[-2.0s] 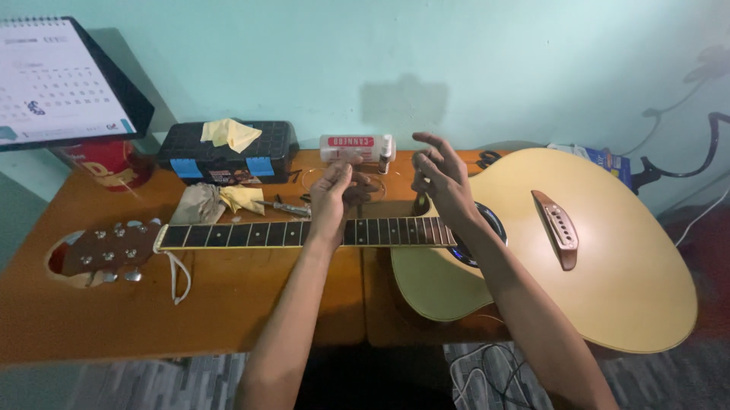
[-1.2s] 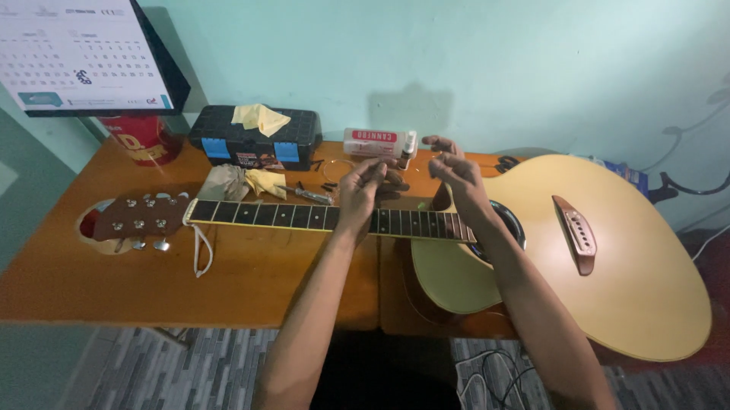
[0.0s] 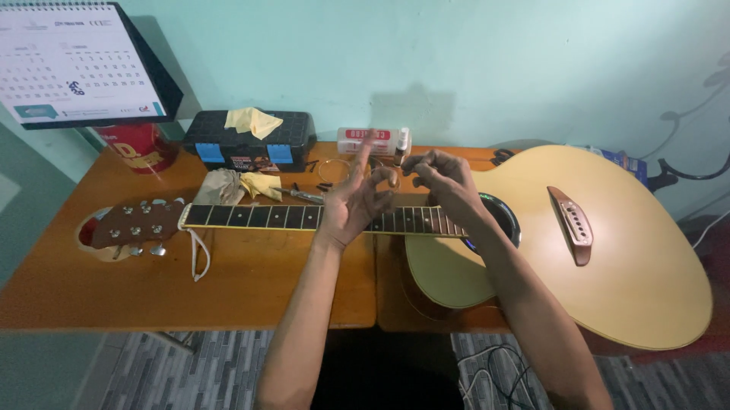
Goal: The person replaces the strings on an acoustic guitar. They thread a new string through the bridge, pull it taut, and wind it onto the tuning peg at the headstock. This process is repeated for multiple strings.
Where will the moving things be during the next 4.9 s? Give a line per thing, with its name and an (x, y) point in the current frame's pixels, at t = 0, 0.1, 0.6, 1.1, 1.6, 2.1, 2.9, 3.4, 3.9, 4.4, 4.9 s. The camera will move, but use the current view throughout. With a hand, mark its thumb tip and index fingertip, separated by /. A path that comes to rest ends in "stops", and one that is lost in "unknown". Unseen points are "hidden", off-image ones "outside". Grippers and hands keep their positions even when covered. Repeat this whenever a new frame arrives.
thin guitar string with green tag: (395, 171) (394, 171) (395, 170) (393, 168) (388, 153) (405, 165) (426, 145) (384, 145) (403, 157) (396, 175) (388, 182)
left hand: (360, 167)/(374, 130) (361, 167)/(382, 139) (346, 152)/(381, 159) (316, 164)/(364, 138) (311, 160)/(348, 139) (375, 168)/(388, 155) (364, 160)/(405, 158) (286, 150)/(346, 111) (329, 154)/(404, 155) (295, 142)/(362, 108) (320, 150)/(370, 128)
right hand: (415, 164)/(418, 169) (412, 165)/(412, 168) (426, 173)/(408, 147) (464, 172)/(407, 171) (435, 178)/(411, 183) (434, 176)/(426, 136) (467, 187)/(453, 111) (471, 187)/(450, 178) (517, 159)/(481, 102) (494, 167)/(450, 188) (525, 161)/(484, 113)

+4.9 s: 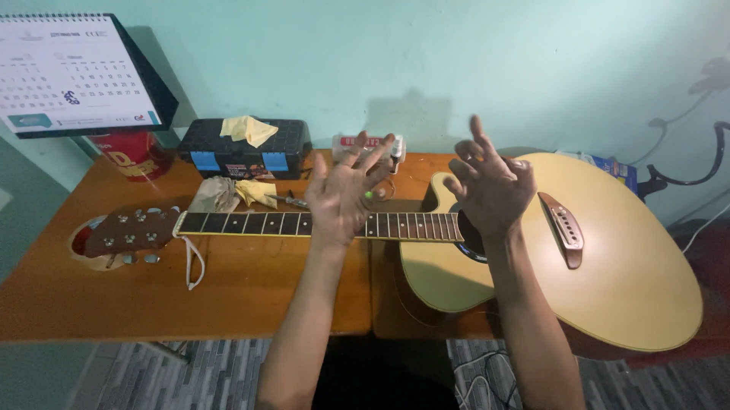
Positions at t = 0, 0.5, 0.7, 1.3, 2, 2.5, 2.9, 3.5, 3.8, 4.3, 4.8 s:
thin guitar string with green tag: (382, 188) (394, 167) (404, 170) (412, 166) (390, 183) (415, 181) (404, 164) (421, 133) (440, 163) (435, 173) (434, 181)
left hand: (315, 156)/(364, 134) (369, 163)/(364, 125) (366, 160)/(379, 129) (354, 150)/(363, 126) (297, 136)/(327, 117) (352, 159)/(363, 170) (329, 155)/(343, 135) (291, 160)/(281, 159) (291, 155)/(299, 169) (355, 167)/(368, 175) (386, 166)/(390, 161)
right hand: (516, 166)/(476, 120) (439, 177)/(428, 156) (435, 164)/(438, 152) (420, 173)/(413, 167) (411, 219)/(428, 232) (464, 183)/(473, 116) (458, 172)/(459, 122) (479, 144)/(509, 129) (503, 124)/(499, 114) (473, 135)/(464, 113) (456, 139)/(431, 109)

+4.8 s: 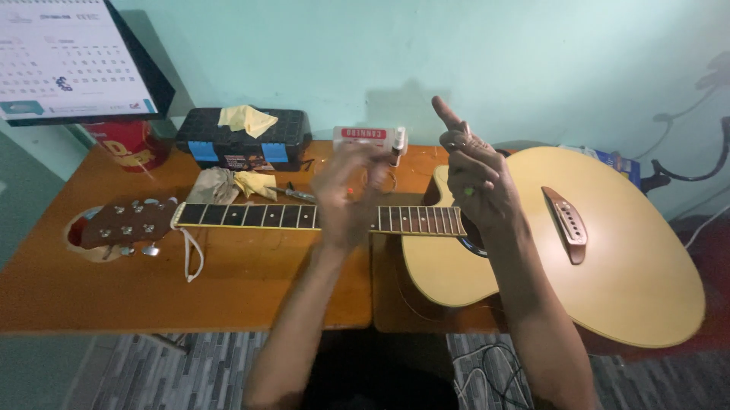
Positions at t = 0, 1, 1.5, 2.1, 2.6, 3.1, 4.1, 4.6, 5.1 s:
thin guitar string with green tag: (439, 177) (419, 159) (418, 152) (416, 168) (422, 149) (426, 156) (401, 136) (362, 126) (336, 147)
left hand: (390, 161)/(394, 156) (386, 154)/(392, 152) (398, 161)/(396, 163) (394, 158)/(395, 156) (397, 157)/(394, 166) (387, 159)/(393, 151) (345, 148)/(356, 150) (306, 121)/(317, 120) (307, 141)/(318, 145)
right hand: (461, 134)/(436, 102) (460, 157)/(453, 122) (470, 166)/(470, 117) (421, 178)/(414, 143) (447, 150)/(437, 148) (465, 142)/(456, 138) (479, 141)/(471, 141) (430, 154)/(423, 132) (357, 155)/(356, 148)

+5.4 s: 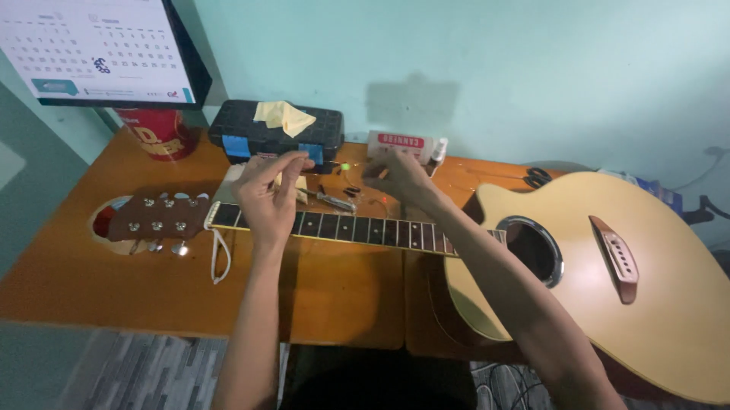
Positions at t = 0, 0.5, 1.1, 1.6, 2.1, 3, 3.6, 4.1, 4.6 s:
thin guitar string with green tag: (343, 166) (327, 168) (379, 158) (561, 203) (627, 240) (625, 243) (623, 244) (620, 241) (617, 240)
small black bridge pin: hidden hidden (389, 150) (623, 212) (655, 237) (637, 229) (634, 231) (631, 235) (627, 239)
left hand: (298, 154)/(309, 154) (288, 169)/(295, 168) (335, 157)/(341, 155) (535, 184)/(540, 184) (616, 221)/(622, 222) (633, 230)/(626, 237) (623, 228)/(617, 236) (613, 230)/(606, 235) (608, 229)/(604, 234)
right hand: (365, 182)/(365, 173) (353, 193)/(358, 189) (394, 156)/(395, 146) (633, 210)/(628, 201) (658, 237)/(661, 226) (630, 240)/(628, 231) (630, 243)/(628, 235) (623, 247)/(623, 239) (630, 256)/(622, 247)

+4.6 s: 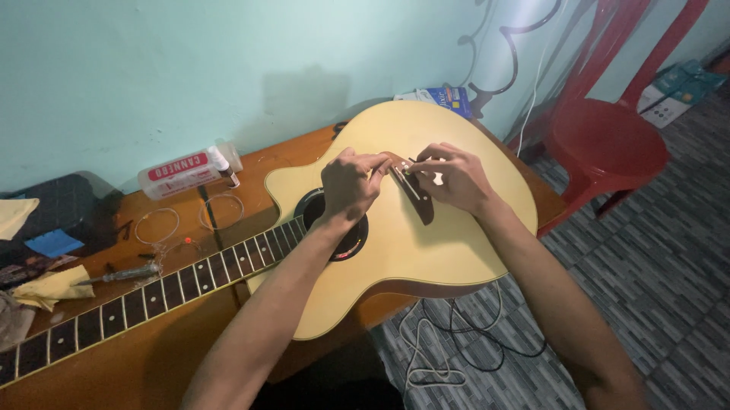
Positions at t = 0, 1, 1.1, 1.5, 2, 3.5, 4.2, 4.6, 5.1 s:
small black bridge pin: (411, 161) (412, 157) (417, 146) (419, 164) (410, 165) (409, 166) (415, 164) (418, 160) (410, 163)
left hand: (389, 161)/(390, 166) (394, 163)/(389, 179) (394, 165)/(388, 181) (395, 163)/(389, 181) (394, 166)/(391, 180) (398, 161)/(394, 171) stops
right hand: (420, 174)/(410, 170) (422, 169)/(407, 163) (419, 169)/(409, 152) (425, 162)/(412, 154) (416, 162)/(409, 157) (418, 164)/(409, 162) (422, 158)/(415, 149) (418, 160)/(415, 152) (413, 162)/(411, 159)

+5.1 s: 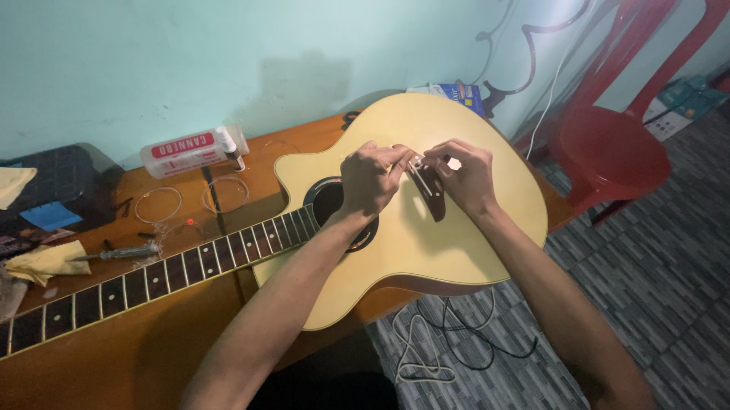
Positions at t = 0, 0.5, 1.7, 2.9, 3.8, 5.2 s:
thin guitar string with green tag: (414, 159) (413, 158) (413, 158) (413, 160) (410, 157) (401, 152)
small black bridge pin: (423, 158) (418, 161) (420, 160) (418, 162) (417, 162) (408, 155)
left hand: (412, 153)/(408, 169) (412, 153)/(407, 167) (408, 156)/(404, 172) (409, 159)/(405, 176) (411, 153)/(408, 163) (397, 149)/(393, 167)
right hand: (426, 158)/(424, 154) (424, 162)/(419, 166) (429, 162)/(424, 170) (432, 166)/(421, 170) (428, 163)/(423, 166) (410, 144)/(407, 149)

